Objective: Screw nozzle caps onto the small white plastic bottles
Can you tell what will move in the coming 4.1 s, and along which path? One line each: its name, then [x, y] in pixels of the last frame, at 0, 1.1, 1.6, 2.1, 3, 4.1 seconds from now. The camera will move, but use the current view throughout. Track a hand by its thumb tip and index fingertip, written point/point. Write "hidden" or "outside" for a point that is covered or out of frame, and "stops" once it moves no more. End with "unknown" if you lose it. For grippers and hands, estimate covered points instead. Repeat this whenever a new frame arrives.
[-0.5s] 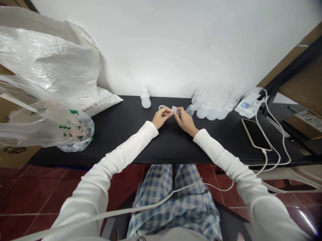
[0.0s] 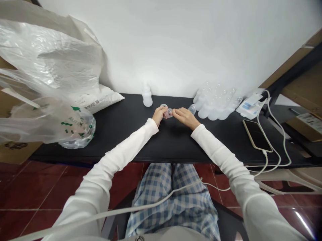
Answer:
white plastic bottle: hidden [209, 106] [205, 103] [172, 108] hidden [139, 102]
clear nozzle tip: hidden hidden hidden [184, 109] [176, 110] [178, 110]
white screw ring: [168, 113] [165, 106] [159, 106] stops
white screw ring: hidden hidden hidden [181, 109] [174, 110] [177, 110]
clear dome cap: hidden hidden [228, 101] [188, 110] [180, 111] [182, 110]
left hand: [166, 106]/[164, 111] [164, 109]/[167, 104] [178, 110]/[177, 99] [165, 97]/[166, 107] unknown
right hand: [176, 112]/[173, 112] [206, 97]/[209, 92] [223, 93]/[221, 90] [186, 103]/[184, 109] [179, 114]/[175, 114] [178, 113]/[178, 105]

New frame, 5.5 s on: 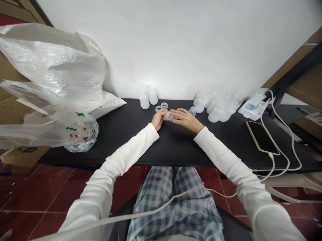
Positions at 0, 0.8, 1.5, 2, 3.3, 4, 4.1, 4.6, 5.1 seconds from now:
white plastic bottle: hidden hidden hidden hidden [205, 101] [207, 101] [202, 100] [209, 100] [169, 115]
clear nozzle tip: [169, 116] [169, 116] [166, 114] [174, 113] [176, 119] stops
white screw ring: [168, 116] [168, 116] [166, 114] [173, 113] [160, 115] stops
clear dome cap: [173, 116] [173, 116] [192, 111] stops
clear dome cap: hidden hidden hidden hidden hidden [215, 93] [213, 95] [214, 95] [186, 110]
left hand: [168, 109]/[164, 113] [168, 109]/[164, 114] [166, 106]/[165, 112] [174, 112]/[170, 115] [162, 117]/[163, 117] [163, 118]/[166, 119] [163, 118]/[166, 119] [164, 117]/[168, 111] [171, 121]/[164, 112]
right hand: [177, 118]/[168, 121] [175, 119]/[173, 122] [188, 111]/[191, 107] [172, 117]/[175, 115] [203, 97]/[202, 90] [205, 93]/[208, 92] [202, 96]/[206, 93] [210, 91]/[214, 88] [189, 102]/[183, 105]

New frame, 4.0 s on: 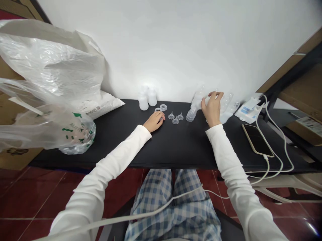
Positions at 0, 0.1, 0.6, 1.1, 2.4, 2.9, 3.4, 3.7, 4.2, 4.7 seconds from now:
white plastic bottle: [205, 104] [201, 103] [208, 103] [168, 117] hidden [144, 104] [146, 105] [155, 111] [171, 115] [169, 117]
clear nozzle tip: hidden hidden hidden [184, 112] hidden [158, 98] [160, 100] [172, 108] [185, 116] hidden
white screw ring: hidden hidden hidden [180, 114] hidden [155, 100] [157, 101] [166, 109] [182, 116] [180, 118]
clear dome cap: [213, 96] [212, 98] [213, 99] [185, 112] [180, 110] [215, 104] [191, 106] stops
left hand: [162, 120]/[165, 120] [162, 120]/[165, 120] [163, 118]/[167, 113] [170, 123]/[164, 114] unknown
right hand: [203, 96]/[206, 95] [201, 99]/[205, 96] [208, 94]/[213, 92] [188, 104]/[182, 107] [182, 117]/[179, 118] [207, 103]/[213, 93] [186, 108]/[189, 100] [190, 105]/[193, 97] [188, 106]/[188, 116] [172, 119]/[175, 116]

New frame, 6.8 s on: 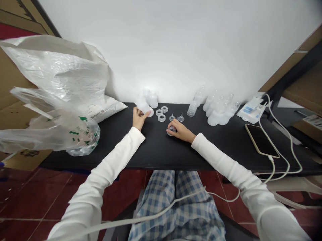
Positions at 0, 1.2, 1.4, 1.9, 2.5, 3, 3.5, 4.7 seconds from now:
white plastic bottle: hidden hidden hidden [220, 111] [214, 100] [171, 119] [161, 113] [141, 108]
clear nozzle tip: [172, 129] [181, 119] [189, 115] [189, 121] stops
clear nozzle tip: hidden hidden hidden hidden hidden [185, 121] [176, 114] [191, 113]
white screw ring: [171, 129] [168, 121] [155, 117] [154, 118] hidden hidden hidden [156, 117]
white screw ring: hidden hidden hidden hidden hidden [182, 121] [172, 114] [188, 113]
clear dome cap: hidden hidden hidden hidden [240, 102] [189, 121] [179, 114] [194, 112]
left hand: [150, 112]/[142, 108] [167, 111]/[171, 122] [155, 109]/[156, 114] [159, 119]/[153, 116] [169, 119]/[164, 110] [168, 111]/[167, 118] [153, 106]/[155, 111] [147, 115]/[138, 112]
right hand: [167, 130]/[169, 129] [177, 119]/[184, 121] [186, 115]/[189, 114] [221, 99]/[220, 98] [245, 95]/[238, 94] [188, 112]/[186, 120] [178, 116]/[177, 109] [188, 113]/[192, 108]

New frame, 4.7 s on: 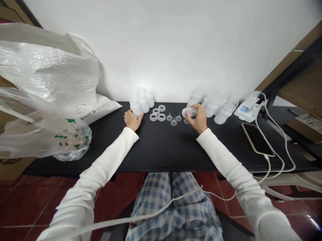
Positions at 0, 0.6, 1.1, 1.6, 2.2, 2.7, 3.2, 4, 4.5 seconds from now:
white plastic bottle: [210, 109] [210, 109] [210, 109] [210, 109] [210, 109] [210, 109] [210, 109] [209, 110] [222, 112]
clear nozzle tip: [189, 112] [174, 119] [168, 121] [161, 119] [165, 118] [167, 118] [183, 111] [180, 124] [180, 124]
white screw ring: [186, 113] [173, 119] [167, 121] [161, 119] [164, 118] [165, 118] [151, 124] hidden hidden
clear dome cap: [192, 112] [180, 119] [172, 121] [192, 102] stops
left hand: [143, 115]/[133, 111] [174, 118]/[170, 123] [167, 115]/[164, 121] [162, 112]/[161, 117] [163, 112]/[163, 118] [167, 115]/[162, 120] [148, 117]/[147, 124] [161, 121]/[159, 123] [171, 120]/[168, 112]
right hand: [185, 112]/[189, 108] [177, 113]/[180, 118] [176, 124]/[172, 126] [202, 102]/[205, 92] [192, 106]/[190, 99] [171, 122]/[167, 124] [186, 113]/[184, 112] [212, 100]/[217, 94] [232, 93]/[226, 95]

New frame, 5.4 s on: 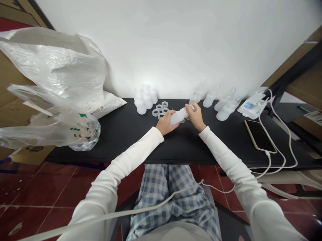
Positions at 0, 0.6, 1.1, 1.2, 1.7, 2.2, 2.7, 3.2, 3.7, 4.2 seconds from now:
white plastic bottle: [179, 116] [172, 115] [169, 116] [167, 116] [169, 114] [142, 111] [144, 106] [143, 106] [144, 106] [158, 107]
clear dome cap: [191, 108] [185, 109] [185, 111] [184, 112] [191, 105] [199, 101] [199, 105] [210, 100] [211, 98] [197, 112]
left hand: [181, 123]/[175, 114] [174, 120]/[172, 110] [168, 109]/[173, 118] [165, 107]/[171, 118] [168, 113]/[167, 111] [148, 118]/[141, 115] [149, 112]/[141, 111] [149, 113]/[142, 111] [149, 113]/[142, 111] [157, 115]/[154, 105]

